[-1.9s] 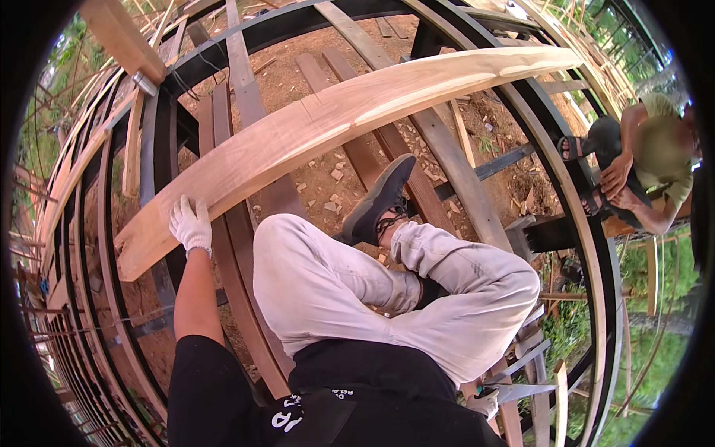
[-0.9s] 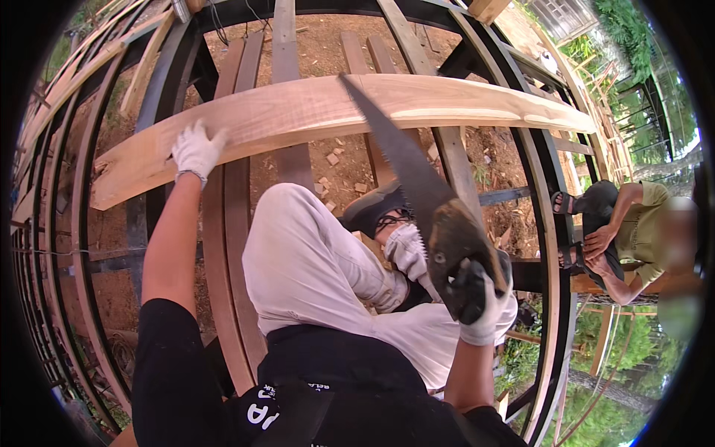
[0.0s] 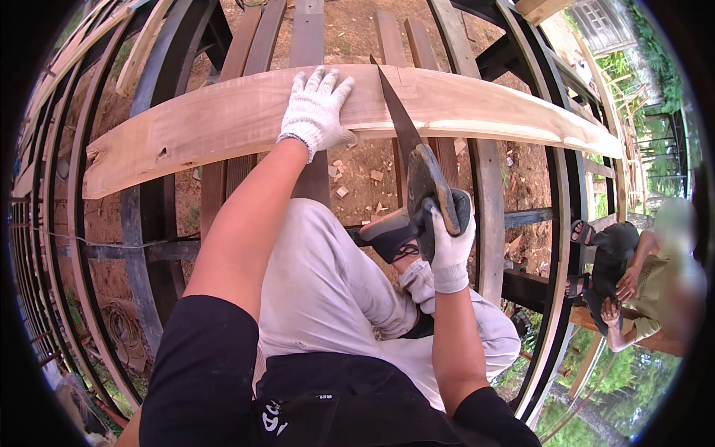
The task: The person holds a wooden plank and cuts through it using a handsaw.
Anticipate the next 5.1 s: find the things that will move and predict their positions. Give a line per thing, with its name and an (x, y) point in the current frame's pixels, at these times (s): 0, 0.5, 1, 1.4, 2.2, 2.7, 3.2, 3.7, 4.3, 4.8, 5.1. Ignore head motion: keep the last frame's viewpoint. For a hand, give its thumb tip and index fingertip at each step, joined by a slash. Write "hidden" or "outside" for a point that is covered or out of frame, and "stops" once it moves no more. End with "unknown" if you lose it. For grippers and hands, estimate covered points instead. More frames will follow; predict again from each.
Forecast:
handsaw: (413, 151) (409, 128) (425, 185) (409, 157) (422, 178) (426, 194) (412, 159) (397, 124) (403, 142) (392, 109) (415, 189)
left hand: (350, 133)/(349, 78) (353, 134)/(352, 81) (349, 134)/(347, 79) (346, 135)/(343, 84) (352, 136)/(349, 82) (351, 135)/(348, 83) (349, 134)/(346, 85) (351, 135)/(348, 88) (348, 135)/(350, 89) (345, 132)/(353, 88) (350, 136)/(359, 89)
right hand: (424, 211)/(433, 195) (419, 189)/(433, 155) (441, 261)/(457, 229) (418, 205)/(432, 179) (441, 246)/(457, 212) (443, 279)/(455, 248) (428, 225)/(441, 201) (409, 165)/(421, 148) (414, 192)/(426, 170) (399, 151)/(407, 134) (424, 247)/(437, 221)

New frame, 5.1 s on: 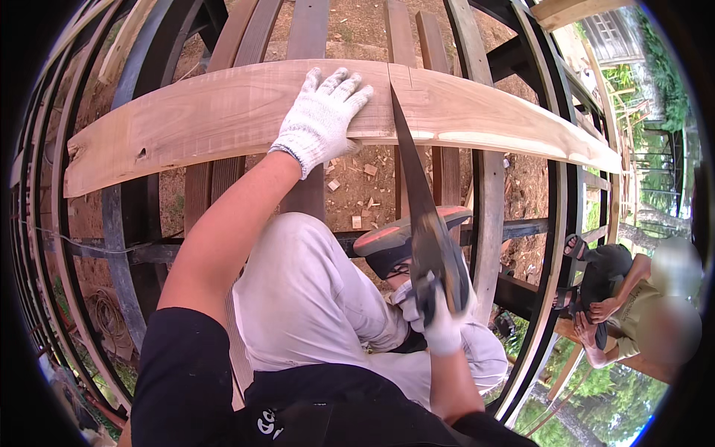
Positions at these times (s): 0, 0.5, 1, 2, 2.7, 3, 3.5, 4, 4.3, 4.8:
handsaw: (421, 203) (429, 223) (402, 100) (418, 214) (415, 203) (403, 136) (414, 108) (419, 106) (421, 227) (411, 191)
long light wooden plank: (382, 103) (381, 102) (380, 100) (380, 101) (381, 105) (375, 104) (390, 106) (402, 108) (382, 102) (378, 102)
left hand: (355, 138)/(369, 88) (353, 134)/(368, 84) (355, 131)/(370, 87) (364, 82)/(341, 57) (367, 83)/(343, 62) (364, 82)/(343, 60) (376, 88)/(358, 63) (388, 92)/(372, 62) (343, 78)/(320, 60) (344, 77)/(319, 59)
right hand: (426, 267)/(440, 238) (433, 299)/(450, 266) (398, 139)/(417, 115) (417, 279)/(432, 251) (418, 265)/(432, 238) (409, 198)/(422, 175) (414, 166)/(425, 148) (416, 165)/(428, 144) (424, 296)/(440, 267) (419, 251)/(432, 226)

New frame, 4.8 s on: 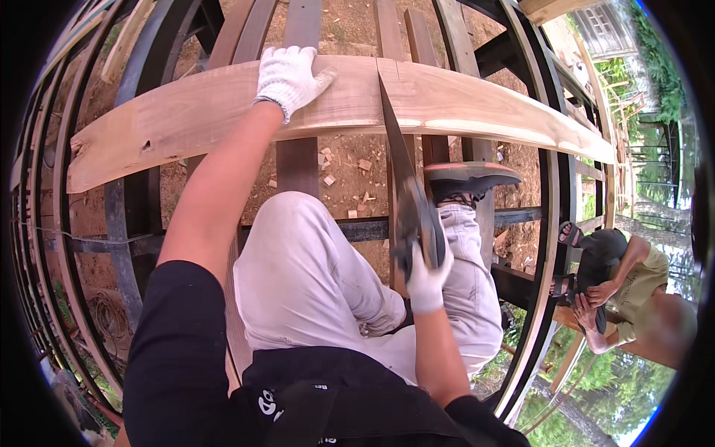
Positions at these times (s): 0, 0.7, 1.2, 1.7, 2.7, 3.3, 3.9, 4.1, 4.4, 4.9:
handsaw: (404, 179) (405, 244) (399, 222) (386, 106) (385, 105) (410, 115) (408, 122) (416, 220) (402, 101) (412, 112)
long light wooden plank: (371, 95) (366, 85) (360, 89) (368, 87) (359, 87) (381, 92) (378, 103) (372, 95) (376, 98) (383, 95)
left hand: (337, 71)/(314, 55) (328, 66)/(305, 44) (321, 64)/(298, 45) (325, 68)/(307, 49) (322, 89)/(308, 57) (335, 90)/(323, 56) (322, 130)/(319, 76) (317, 125)/(314, 71) (327, 130)/(328, 76) (327, 128)/(326, 72)
right hand: (413, 237)/(426, 213) (403, 303)/(423, 267) (392, 272)/(416, 237) (375, 138)/(397, 114) (374, 140)/(394, 114) (401, 151)/(416, 131) (404, 166)/(417, 148) (422, 284)/(436, 256) (406, 140)/(410, 131) (411, 165)/(418, 152)

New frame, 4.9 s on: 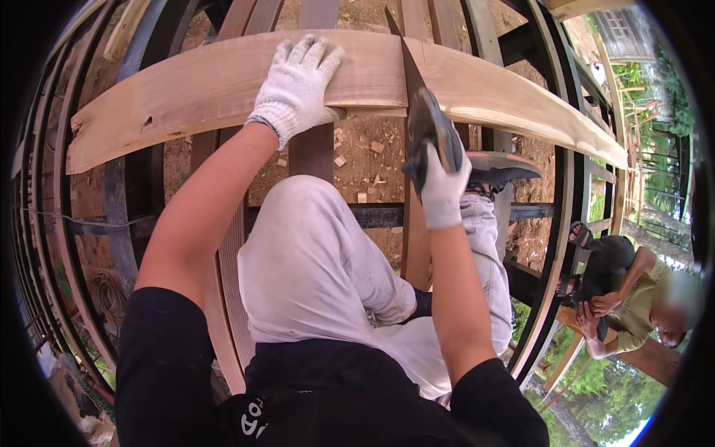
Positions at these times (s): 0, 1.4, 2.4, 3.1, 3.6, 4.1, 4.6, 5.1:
handsaw: (417, 92) (381, 121) (412, 85) (408, 93) (409, 75) (408, 120) (412, 190) (417, 210)
long light wooden plank: (387, 73) (346, 75) (387, 74) (380, 73) (384, 72) (380, 71) (373, 72) (371, 70)
left hand: (327, 107)/(327, 49) (306, 114)/(307, 55) (339, 108)/(345, 51) (323, 111)/(333, 55) (335, 109)/(351, 55) (326, 110)/(342, 56) (319, 109)/(334, 56) (319, 105)/(333, 53)
right hand: (416, 146)/(423, 133) (384, 171)/(400, 148) (414, 137)/(426, 120) (410, 140)/(422, 116) (420, 127)/(425, 116) (418, 184)/(427, 165) (419, 256)/(432, 228) (427, 282)/(438, 252)

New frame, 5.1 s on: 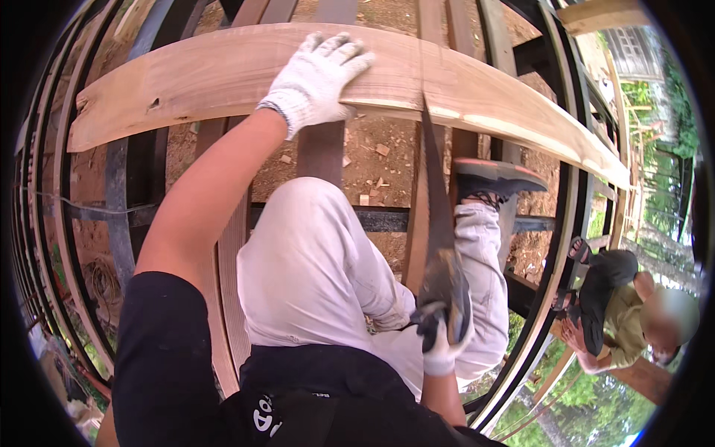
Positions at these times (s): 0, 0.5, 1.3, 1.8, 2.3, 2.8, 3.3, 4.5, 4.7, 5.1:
handsaw: (439, 223) (435, 175) (440, 211) (442, 227) (437, 182) (436, 117) (445, 96) (454, 105) (438, 95) (441, 96)
long light wooden plank: (409, 76) (409, 76) (411, 78) (412, 75) (414, 80) (415, 80) (423, 82) (429, 80) (416, 77) (415, 74)
left hand: (352, 104)/(372, 53) (353, 103)/(373, 54) (355, 110)/(375, 59) (352, 107)/(372, 56) (350, 106)/(370, 57) (360, 106)/(377, 57) (372, 109)/(391, 60) (375, 114)/(394, 65) (371, 111)/(387, 59) (378, 110)/(393, 57)
right hand: (440, 297)/(453, 268) (439, 247)/(450, 230) (441, 271)/(453, 250) (438, 302)/(450, 275) (432, 252)/(444, 233) (432, 174)/(447, 154) (439, 149)/(455, 129) (443, 153)/(454, 138) (443, 139)/(457, 124) (444, 139)/(459, 123)

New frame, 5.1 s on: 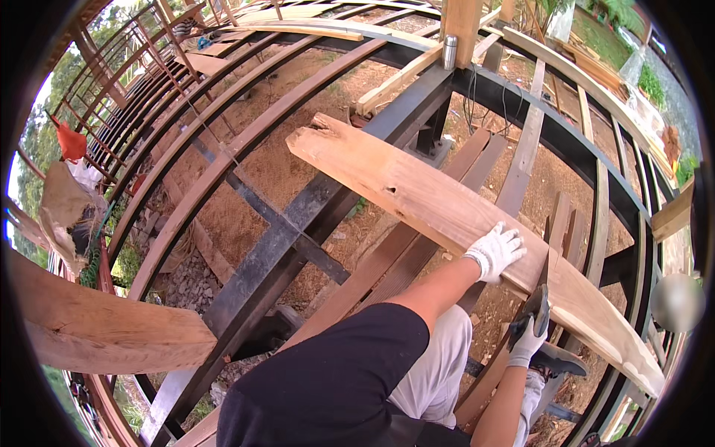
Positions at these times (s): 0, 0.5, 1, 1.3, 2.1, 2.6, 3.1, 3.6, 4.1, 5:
handsaw: (541, 286) (544, 292) (532, 286) (512, 359) (539, 291) (526, 326) (509, 364) (503, 368) (518, 335) (545, 288)
left hand: (503, 282)/(526, 249) (502, 279)/(526, 247) (496, 280)/(520, 247) (499, 281)/(523, 248) (496, 273)/(523, 248) (495, 271)/(525, 248) (489, 270)/(517, 243) (493, 268)/(520, 242) (495, 266)/(521, 241) unknown
right hand: (530, 318)/(544, 309) (524, 321)/(539, 310) (524, 317)/(533, 310) (506, 371)/(519, 363) (520, 329)/(534, 321) (509, 369)/(518, 360) (488, 403)/(500, 390) (483, 413)/(495, 402) (499, 380)/(506, 372) (532, 324)/(535, 320)

